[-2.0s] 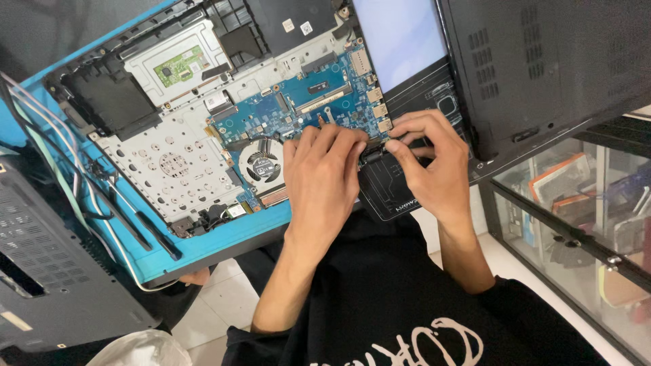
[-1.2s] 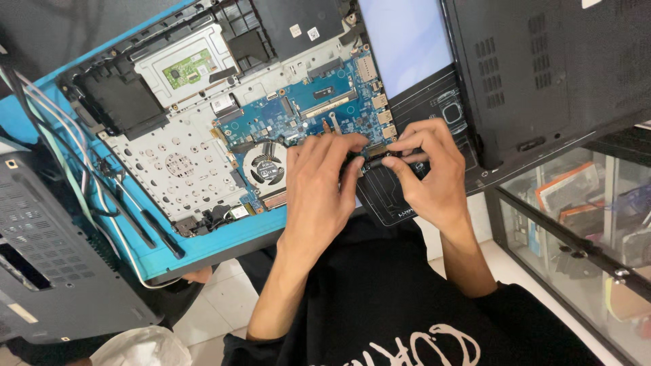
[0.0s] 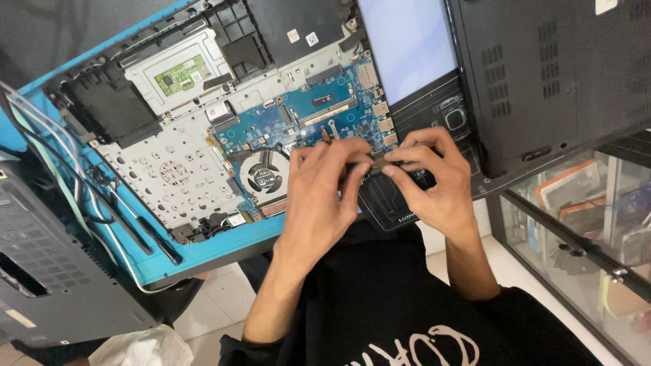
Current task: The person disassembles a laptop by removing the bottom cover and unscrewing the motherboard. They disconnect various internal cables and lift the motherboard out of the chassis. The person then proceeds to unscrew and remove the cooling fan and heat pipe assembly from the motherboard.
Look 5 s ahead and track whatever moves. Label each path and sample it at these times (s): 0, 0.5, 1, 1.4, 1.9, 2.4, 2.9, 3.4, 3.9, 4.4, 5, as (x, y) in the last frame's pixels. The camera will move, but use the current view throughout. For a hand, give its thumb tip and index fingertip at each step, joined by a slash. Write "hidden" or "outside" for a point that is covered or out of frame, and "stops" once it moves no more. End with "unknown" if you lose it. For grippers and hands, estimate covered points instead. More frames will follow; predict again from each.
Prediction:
open laptop chassis with blue motherboard: (226, 123) (226, 123) (226, 123) (226, 123) (226, 123) (236, 139) (235, 175) (227, 187) (250, 252) (246, 286) (198, 206)
left hand: (363, 166)/(365, 148) (371, 161)/(390, 138) (396, 147)/(399, 131) (395, 147)/(401, 126) (240, 163)/(209, 141) (130, 187)/(109, 171) (126, 254)/(126, 229) (172, 293)/(149, 263) outside/(31, 248) (101, 206)/(136, 185) (24, 225)/(62, 199)
right hand: (385, 167)/(389, 152) (393, 166)/(398, 157) (401, 162)/(409, 144) (399, 162)/(412, 145) (395, 167)/(416, 112) (381, 129)/(396, 100) (429, 160)/(448, 137) (364, 201)/(363, 147) (319, 181)/(301, 128) (254, 203)/(234, 165) (422, 105)/(336, 68)

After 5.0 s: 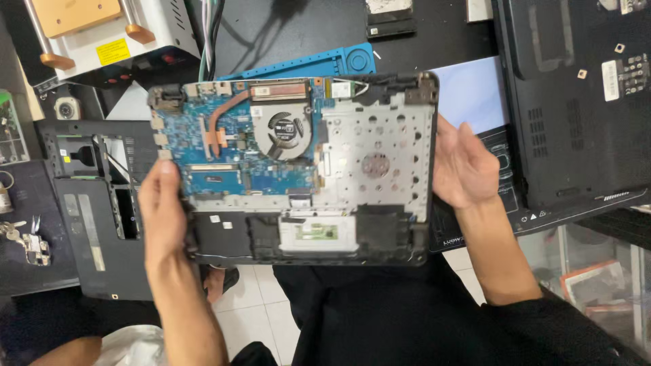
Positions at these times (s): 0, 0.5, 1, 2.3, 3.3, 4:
open laptop chassis with blue motherboard: (295, 173) (332, 145) (330, 138) (338, 140) stops
left hand: (167, 161)/(189, 156) (231, 149)/(239, 155) (237, 148)/(232, 161) (232, 120)/(229, 107) (228, 109)/(224, 103) (237, 115)/(238, 96)
right hand: (470, 131)/(410, 108) (429, 114)/(434, 85) (422, 101)/(439, 75) (251, 108)/(245, 98) (242, 110)/(240, 100) (244, 106)/(245, 98)

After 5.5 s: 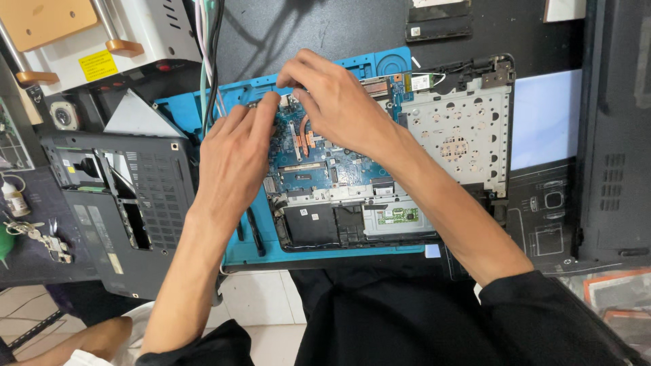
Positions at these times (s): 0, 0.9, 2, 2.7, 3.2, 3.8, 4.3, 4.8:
left hand: (260, 131)/(273, 94) (266, 128)/(238, 90) (266, 127)/(221, 97) (264, 121)/(235, 82) (264, 121)/(246, 78) (263, 129)/(244, 90) (263, 128)/(239, 86) (264, 131)/(243, 79)
right hand: (296, 93)/(286, 83) (288, 104)/(282, 90) (273, 120)/(278, 108) (273, 118)/(279, 108) (274, 116)/(275, 104) (280, 112)/(275, 97) stops

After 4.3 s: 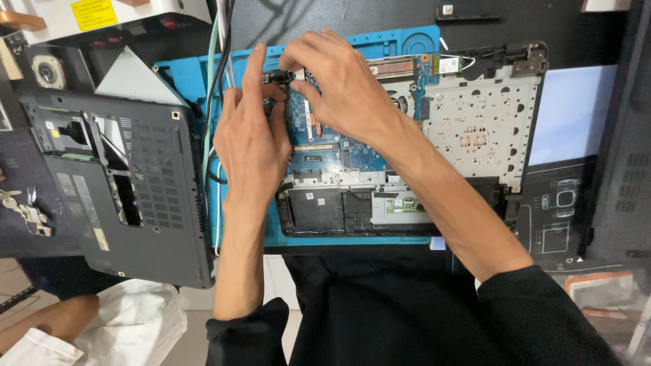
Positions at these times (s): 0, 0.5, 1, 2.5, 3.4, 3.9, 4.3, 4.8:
black plastic spudger: hidden hidden hidden hidden (232, 173) (231, 148) (228, 131) (238, 124)
left hand: (275, 104)/(256, 53) (275, 107)/(260, 46) (276, 106)/(264, 57) (224, 155)/(191, 125) (234, 190)/(224, 177) (221, 158)/(210, 153) (213, 129)/(207, 118) (239, 131)/(241, 127)
right hand: (294, 84)/(293, 68) (294, 85)/(293, 69) (293, 84)/(292, 68) (294, 106)/(270, 56) (299, 105)/(276, 35) (295, 107)/(273, 31) (279, 127)/(275, 99) (294, 99)/(287, 85)

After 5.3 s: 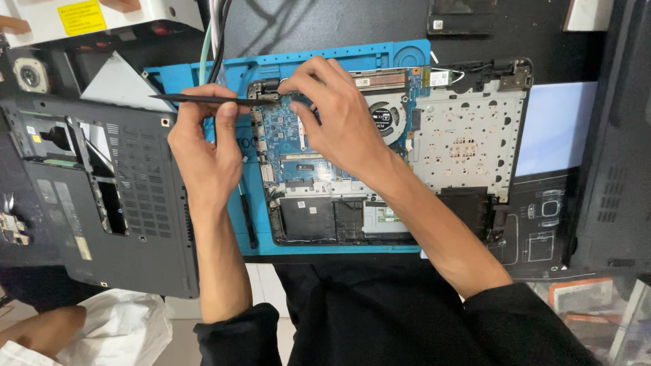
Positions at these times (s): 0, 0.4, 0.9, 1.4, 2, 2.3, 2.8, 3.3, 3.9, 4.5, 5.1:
black plastic spudger: (214, 100) (209, 100) (203, 79) (204, 75) (196, 111) (188, 152) (175, 175) (173, 177) (209, 180) (238, 139) (237, 145)
left hand: (229, 101)/(226, 96) (225, 100)/(222, 94) (221, 82)/(225, 78) (220, 78)/(224, 79) (206, 92)/(213, 105) (196, 147)/(201, 154) (182, 173)/(188, 178) (180, 175)/(186, 183) (209, 183)/(207, 183) (234, 143)/(235, 147) (232, 143)/(232, 149)
right hand: (292, 107)/(285, 91) (287, 110)/(285, 94) (286, 109)/(284, 95) (286, 109)/(284, 95) (279, 108)/(274, 98) (276, 102)/(278, 98) (279, 109)/(279, 110) (278, 102)/(278, 100) (294, 108)/(288, 86) (273, 103)/(280, 96) (267, 97)/(275, 94)

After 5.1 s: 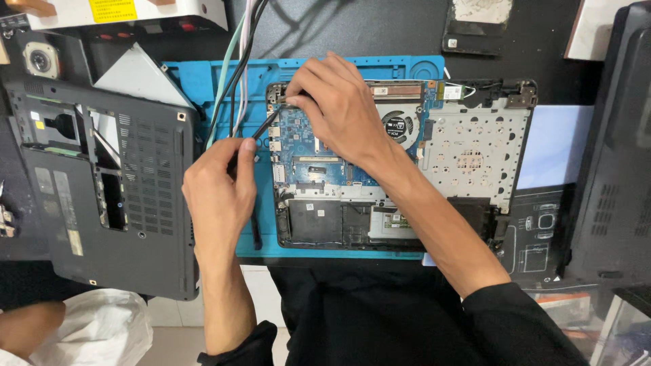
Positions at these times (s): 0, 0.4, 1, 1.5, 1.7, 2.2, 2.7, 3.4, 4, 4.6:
black plastic spudger: (252, 139) (252, 133) (251, 123) (247, 124) (245, 126) (251, 122) (228, 159) (229, 179) (230, 197) hidden
left hand: (248, 137)/(246, 144) (250, 130)/(254, 143) (254, 126)/(246, 126) (243, 127)/(240, 130) (242, 130)/(238, 132) (249, 125)/(244, 125) (226, 164)/(219, 169) (264, 102)/(271, 75) (255, 104)/(274, 76) (258, 98)/(272, 79)
right hand: (288, 94)/(297, 92) (292, 102)/(299, 98) (308, 102)/(293, 83) (310, 102)/(297, 97) (315, 109)/(299, 108) (299, 105)/(295, 79) (308, 99)/(300, 86) (298, 102)/(297, 89) (300, 99)/(300, 86) (299, 101)/(293, 77)

